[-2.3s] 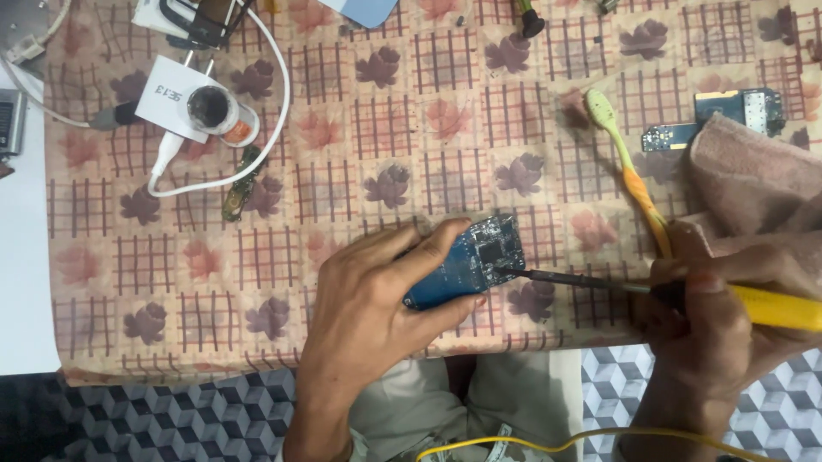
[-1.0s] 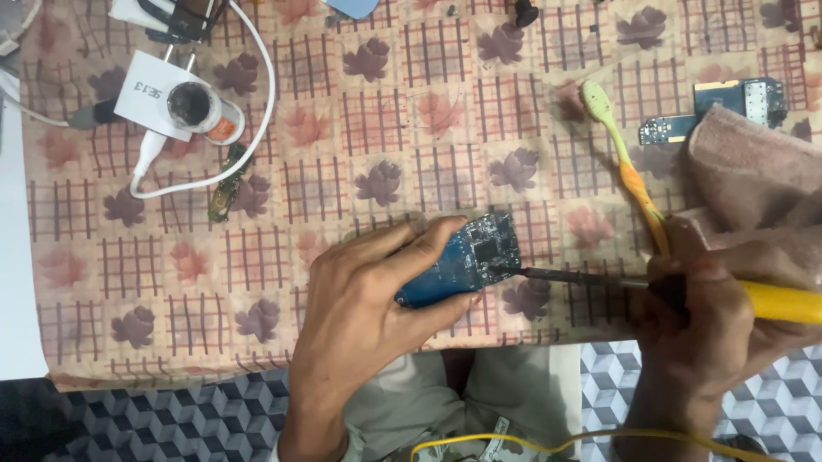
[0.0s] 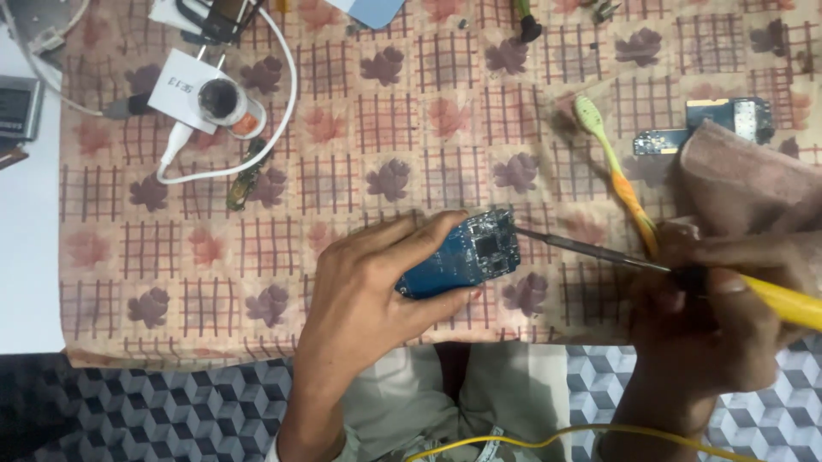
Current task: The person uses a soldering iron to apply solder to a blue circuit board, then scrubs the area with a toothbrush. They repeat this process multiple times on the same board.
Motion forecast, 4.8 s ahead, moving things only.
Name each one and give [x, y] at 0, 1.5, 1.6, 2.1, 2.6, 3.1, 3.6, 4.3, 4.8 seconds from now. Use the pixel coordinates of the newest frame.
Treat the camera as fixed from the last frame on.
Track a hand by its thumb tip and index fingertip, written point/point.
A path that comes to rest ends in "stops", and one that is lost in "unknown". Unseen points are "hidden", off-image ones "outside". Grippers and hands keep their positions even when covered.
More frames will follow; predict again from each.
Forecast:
yellow-handled soldering iron: [726, 285] [740, 334] [732, 329] [744, 344] [720, 342] [727, 332] [739, 331] [648, 380] [571, 399]
right hand: [735, 275]/[698, 265] [698, 298]/[674, 280] [696, 294]/[673, 277] [718, 311]/[718, 321] [716, 317]/[685, 311] [689, 301]/[691, 316] [662, 272]/[697, 302] [616, 341]/[606, 330] [566, 367]/[574, 360]

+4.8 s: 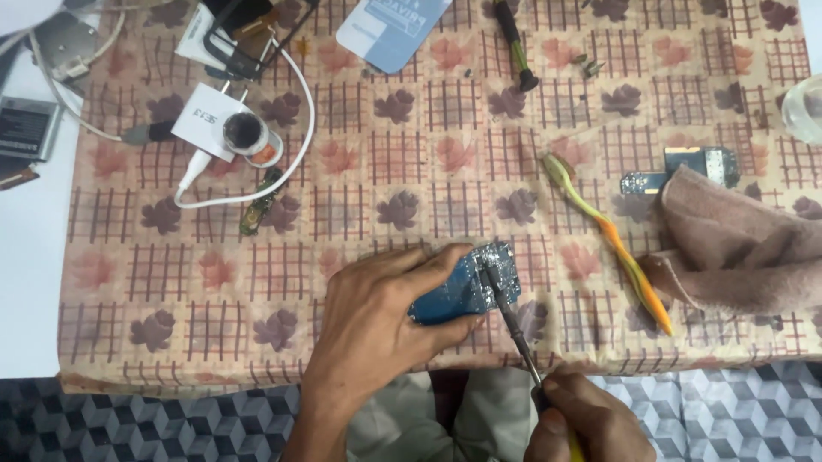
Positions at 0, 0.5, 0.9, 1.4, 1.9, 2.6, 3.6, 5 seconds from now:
yellow-handled soldering iron: [563, 434] [557, 429] [561, 424] [539, 435] [531, 431] [547, 438] [687, 331] [662, 348]
right hand: [556, 401]/[563, 394] [549, 393]/[556, 387] [558, 386]/[557, 379] [532, 398]/[541, 390] [520, 396]/[527, 385] [543, 401]/[547, 396] [671, 317]/[653, 332] [627, 318]/[614, 314]

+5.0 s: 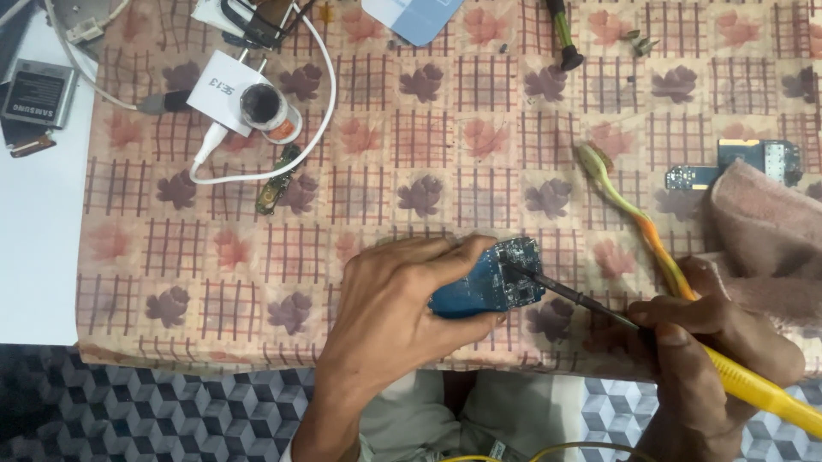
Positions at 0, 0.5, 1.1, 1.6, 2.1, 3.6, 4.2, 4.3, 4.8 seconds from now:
blue circuit board with square black chip: [487, 280] [487, 279] [487, 283] [487, 280] [499, 285] [508, 294] stops
yellow-handled soldering iron: [704, 361] [709, 399] [600, 443] [577, 437] [776, 418] [779, 368] [773, 369] [773, 366] [763, 363]
left hand: [486, 319]/[478, 246] [484, 319]/[484, 245] [484, 326]/[486, 248] [485, 324]/[484, 248] [490, 326]/[505, 257] [491, 330]/[510, 275] stops
right hand: [667, 324]/[649, 318] [707, 353]/[676, 352] [593, 396]/[593, 390] [565, 394]/[570, 390] [759, 376]/[715, 391] [769, 347]/[723, 328] [767, 336]/[723, 328] [768, 345]/[717, 337] [759, 335]/[715, 328]

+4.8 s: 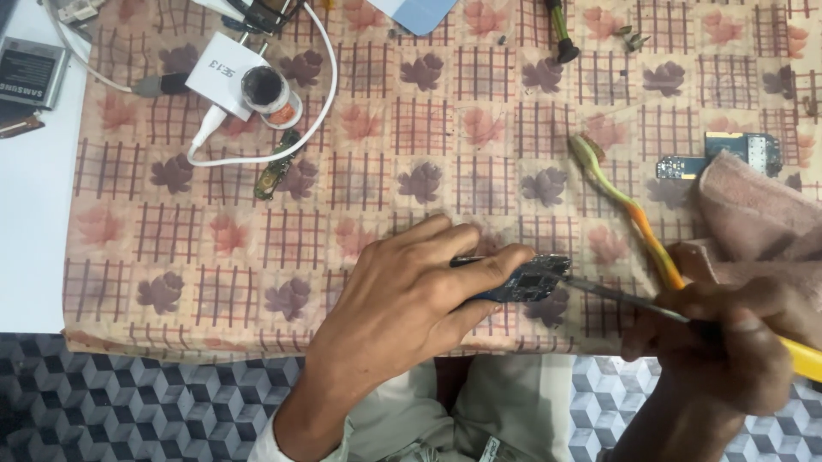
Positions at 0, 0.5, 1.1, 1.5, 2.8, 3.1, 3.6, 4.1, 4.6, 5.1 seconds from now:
blue circuit board with square black chip: [511, 280] [512, 280] [493, 276] stops
yellow-handled soldering iron: [753, 345] [766, 346] [736, 357] [735, 356] [646, 399] [603, 402] [586, 423] [590, 431] stops
left hand: [491, 317]/[518, 261] [489, 316]/[514, 259] [496, 320]/[492, 247] [491, 321]/[493, 242] stops
right hand: [749, 318]/[707, 313] [764, 315]/[715, 308] [720, 312]/[681, 318] [723, 310]/[686, 319] [641, 351]/[632, 342] [585, 351]/[590, 356] [575, 365]/[575, 378] [585, 383]/[583, 388] [586, 388]/[583, 385] [585, 381]/[580, 379]

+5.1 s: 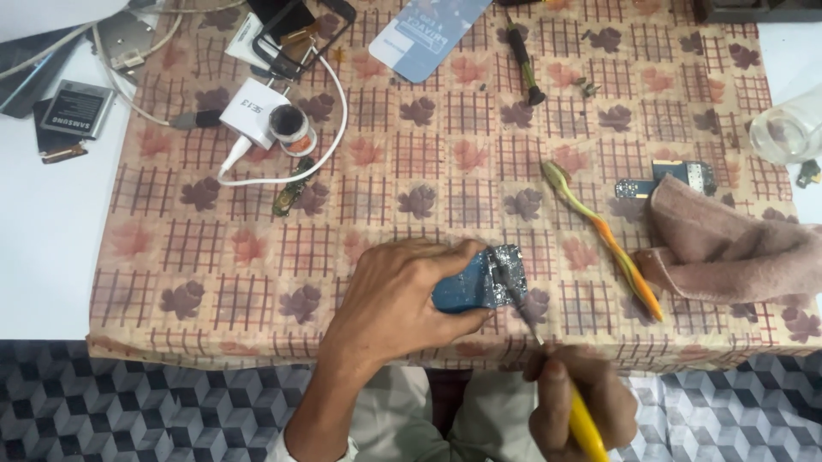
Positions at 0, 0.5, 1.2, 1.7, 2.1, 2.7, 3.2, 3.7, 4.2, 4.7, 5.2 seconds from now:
blue circuit board with square black chip: [478, 280] [479, 279] [478, 279] [480, 284] [481, 281] [482, 285] [480, 285] [481, 285] [493, 306] [487, 280] [481, 255]
yellow-handled soldering iron: [574, 406] [584, 395] [593, 401] [631, 379] [694, 335] [684, 321] [676, 315] [704, 326] [704, 319] [691, 319] [655, 298]
left hand: [477, 317]/[477, 245] [478, 318]/[478, 245] [480, 315]/[473, 245] [478, 319]/[480, 250] [479, 317]/[483, 253] [480, 323]/[487, 254] [483, 323]/[483, 258] [482, 321]/[482, 255] [509, 337]/[506, 271] [524, 360]/[517, 351] [496, 288]/[476, 218]
right hand: [560, 358]/[556, 360] [570, 356]/[564, 359] [582, 353]/[566, 355] [613, 327]/[594, 341] [629, 295]/[647, 308] [663, 299]/[650, 315] [643, 287]/[630, 300] [679, 300]/[665, 314] [679, 292]/[655, 290] [662, 294]/[648, 298] [613, 273]/[617, 278]

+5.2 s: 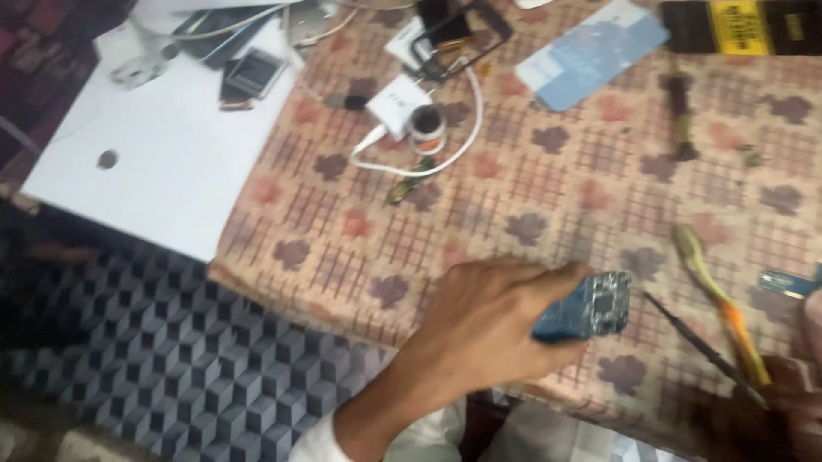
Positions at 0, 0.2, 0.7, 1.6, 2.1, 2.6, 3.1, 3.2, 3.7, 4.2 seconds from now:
blue circuit board with square black chip: [582, 307] [576, 305] [556, 293] [552, 289] [551, 324] [532, 355] [531, 354] [530, 363] [530, 358] [528, 370]
yellow-handled soldering iron: [786, 426] [794, 432] [739, 393] [756, 430] [814, 459] outside outside outside [773, 451] outside
left hand: [589, 347]/[588, 266] [572, 345]/[580, 266] [551, 328]/[570, 260] [550, 326]/[562, 253] [552, 362]/[561, 294] [514, 371]/[541, 319] [521, 364]/[544, 326] [518, 372]/[537, 333] [525, 377]/[536, 332] [519, 385]/[534, 341]
right hand: [736, 377]/[738, 384] [725, 370]/[736, 381] [739, 395]/[729, 353] [734, 397]/[713, 385] [793, 413]/[769, 414] [768, 430]/[746, 456] [763, 443]/outside [791, 439]/outside [735, 407]/[732, 399] [760, 443]/[756, 450]

